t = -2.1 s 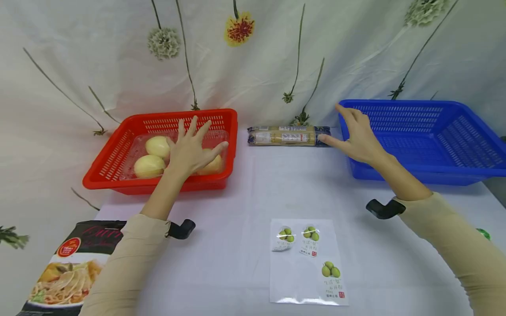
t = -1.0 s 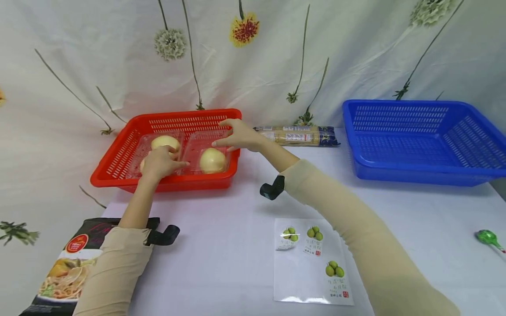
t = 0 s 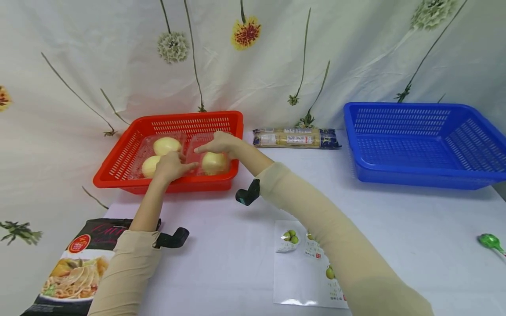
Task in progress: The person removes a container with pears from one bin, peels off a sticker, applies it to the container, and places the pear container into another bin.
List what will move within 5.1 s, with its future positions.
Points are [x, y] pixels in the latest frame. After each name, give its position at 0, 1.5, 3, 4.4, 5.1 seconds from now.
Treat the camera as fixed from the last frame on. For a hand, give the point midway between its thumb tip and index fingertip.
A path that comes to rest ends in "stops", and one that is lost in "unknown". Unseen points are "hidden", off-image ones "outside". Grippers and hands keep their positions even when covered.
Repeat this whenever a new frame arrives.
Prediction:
clear plastic container with one pear: [211, 155] [209, 135] [292, 157] [293, 176] [294, 174]
left hand: [183, 166] [175, 129] [261, 161] [263, 187] [252, 173]
right hand: [196, 144] [222, 123] [307, 156] [298, 144] [315, 154]

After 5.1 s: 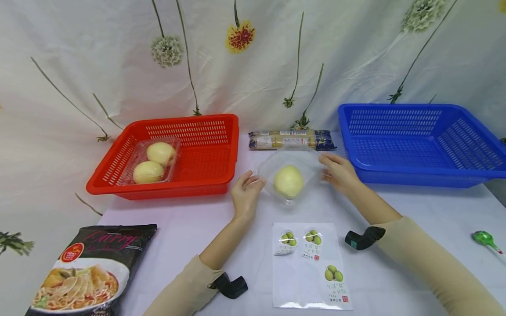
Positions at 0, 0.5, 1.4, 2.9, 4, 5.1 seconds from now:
white pear label sticker: [312, 245] [312, 245] [312, 245] [313, 246] [315, 240] [290, 165]
left hand: [249, 176] [247, 163] [273, 195] [286, 231] [286, 236] [282, 184]
right hand: [311, 156] [314, 179] [311, 209] [305, 234] [307, 229] [284, 158]

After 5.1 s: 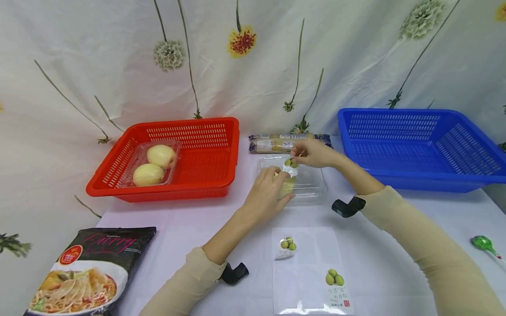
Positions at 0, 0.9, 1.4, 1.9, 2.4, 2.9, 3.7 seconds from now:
left hand: [282, 187] [285, 190] [287, 194] [286, 195] [265, 167] [269, 154] [262, 165]
right hand: [284, 161] [279, 165] [279, 161] [284, 156] [313, 173] [289, 221] [306, 175]

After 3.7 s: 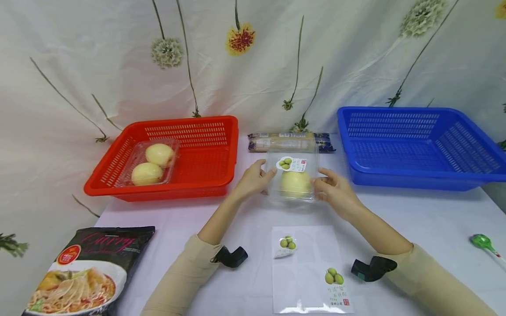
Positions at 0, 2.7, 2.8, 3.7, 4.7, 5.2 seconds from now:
clear plastic container with one pear: [293, 171] [381, 147] stops
white pear label sticker: [292, 164] [383, 141] stops
left hand: [261, 164] [375, 148] [373, 146] [278, 153] [179, 160] [122, 160]
right hand: [305, 174] [395, 148] [395, 149] [330, 136] [225, 155] [197, 151]

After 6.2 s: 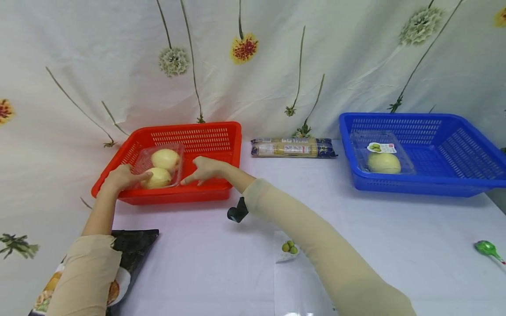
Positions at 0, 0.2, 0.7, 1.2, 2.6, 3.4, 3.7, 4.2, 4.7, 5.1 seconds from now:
clear plastic container with two pears: [158, 168] [160, 168] [170, 165] [177, 153] [256, 136] [295, 161] [295, 173] [293, 183] stops
left hand: [135, 176] [141, 180] [148, 179] [149, 159] [222, 141] [264, 167] [265, 178] [264, 177] [278, 149] [276, 149]
right hand: [179, 177] [176, 177] [178, 169] [183, 162] [272, 143] [310, 171] [308, 183] [307, 190] [307, 202] [292, 214]

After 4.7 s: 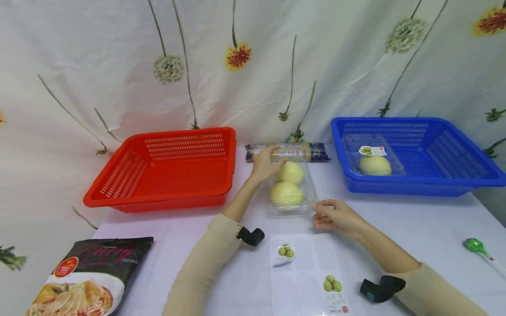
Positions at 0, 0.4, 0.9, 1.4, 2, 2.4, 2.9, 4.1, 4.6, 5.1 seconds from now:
left hand: [273, 153] [270, 154] [263, 155] [257, 169] [254, 175] [266, 186] [263, 238] stops
right hand: [302, 205] [287, 217] [295, 202] [309, 178] [306, 177] [311, 186] [281, 232] [270, 245] [273, 246] [275, 247]

